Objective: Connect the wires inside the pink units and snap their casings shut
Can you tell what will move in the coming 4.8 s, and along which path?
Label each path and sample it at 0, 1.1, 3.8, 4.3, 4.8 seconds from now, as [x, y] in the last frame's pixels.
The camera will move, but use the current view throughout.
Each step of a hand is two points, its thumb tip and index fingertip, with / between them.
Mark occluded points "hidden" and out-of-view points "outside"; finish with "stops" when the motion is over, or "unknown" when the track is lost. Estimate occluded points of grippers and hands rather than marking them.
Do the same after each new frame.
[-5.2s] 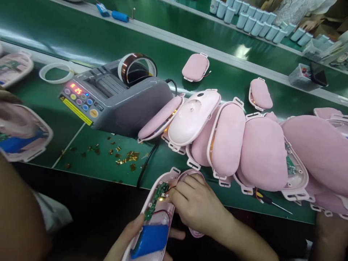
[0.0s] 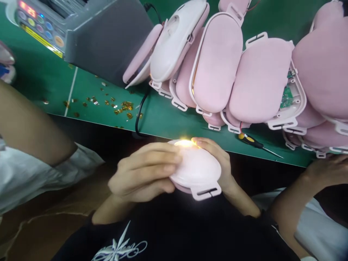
pink oval unit with battery and circuit board: [195, 168] [190, 142] hidden hidden hidden
pink oval unit with battery and circuit board: hidden hidden [96, 156] [158, 150] [161, 147]
left hand: [177, 188]/[175, 165] [187, 157]/[184, 138] unknown
right hand: [194, 156]/[190, 145] [198, 151]/[196, 140] [62, 157]/[98, 94] [183, 151]/[171, 149] [162, 147]/[160, 144]

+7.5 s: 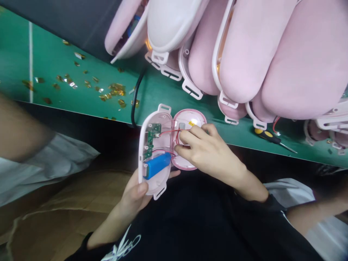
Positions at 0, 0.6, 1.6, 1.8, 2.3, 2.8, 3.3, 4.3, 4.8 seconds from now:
pink oval unit with battery and circuit board: [169, 149] [169, 150] [167, 155] [167, 158] [174, 153] [187, 160] [189, 160] [186, 171] [193, 161]
left hand: [143, 180]/[164, 154] [139, 177]/[164, 151] [153, 194]/[170, 155] [160, 198]/[171, 158] [148, 203]/[170, 168] [167, 213]/[182, 163] [184, 211]/[186, 157] [148, 214]/[152, 143] [172, 174]/[161, 161]
right hand: [182, 145]/[181, 149] [172, 140]/[165, 140] [171, 129]/[161, 133] [164, 133]/[153, 138] [201, 164]/[219, 132] [196, 181]/[208, 128] [196, 176]/[202, 128] [225, 168]/[224, 144] [231, 165]/[233, 146]

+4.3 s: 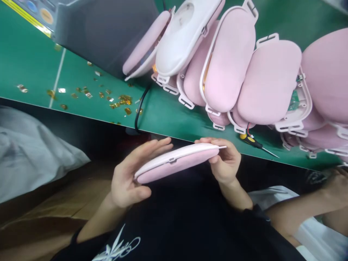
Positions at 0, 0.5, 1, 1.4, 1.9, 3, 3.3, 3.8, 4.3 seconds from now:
pink oval unit with battery and circuit board: [178, 161] [185, 156] [153, 172] [174, 164] [181, 176] [201, 138] [205, 138] [206, 141] [204, 149]
left hand: [148, 191]/[154, 138] [167, 168]/[159, 154] [172, 194]/[146, 148] [170, 215]/[168, 141] [179, 180]/[178, 145] [195, 147]/[200, 131] [196, 146]/[204, 129] [193, 144]/[200, 143] [200, 164]/[191, 119]
right hand: [209, 160]/[210, 143] [214, 159]/[217, 144] [184, 173]/[186, 149] [177, 190]/[181, 153] [173, 202]/[181, 147] [210, 150]/[216, 132] [210, 152]/[221, 132] [209, 156]/[223, 142] [218, 144]/[217, 141]

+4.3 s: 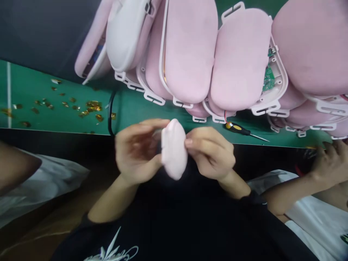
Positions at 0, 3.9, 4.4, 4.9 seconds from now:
pink oval unit with battery and circuit board: hidden [127, 175] [135, 157] [142, 156]
left hand: [173, 164]/[155, 117] [112, 199]/[139, 146] [117, 171]/[140, 142] [123, 169]/[148, 148]
right hand: [192, 141]/[183, 138] [118, 178]/[125, 117] [151, 133]/[141, 133] [144, 147]/[141, 148]

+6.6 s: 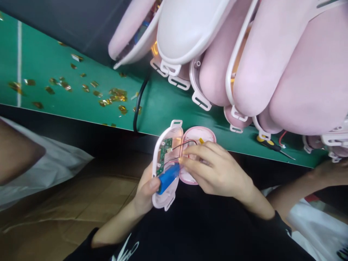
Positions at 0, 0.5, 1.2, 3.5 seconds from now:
left hand: [159, 176]/[178, 156] [160, 179]/[176, 153] [159, 175]/[173, 154] [160, 169]/[178, 155]
right hand: [188, 165]/[178, 161] [179, 149]/[180, 154] [177, 156]/[176, 154] [182, 150]/[174, 154]

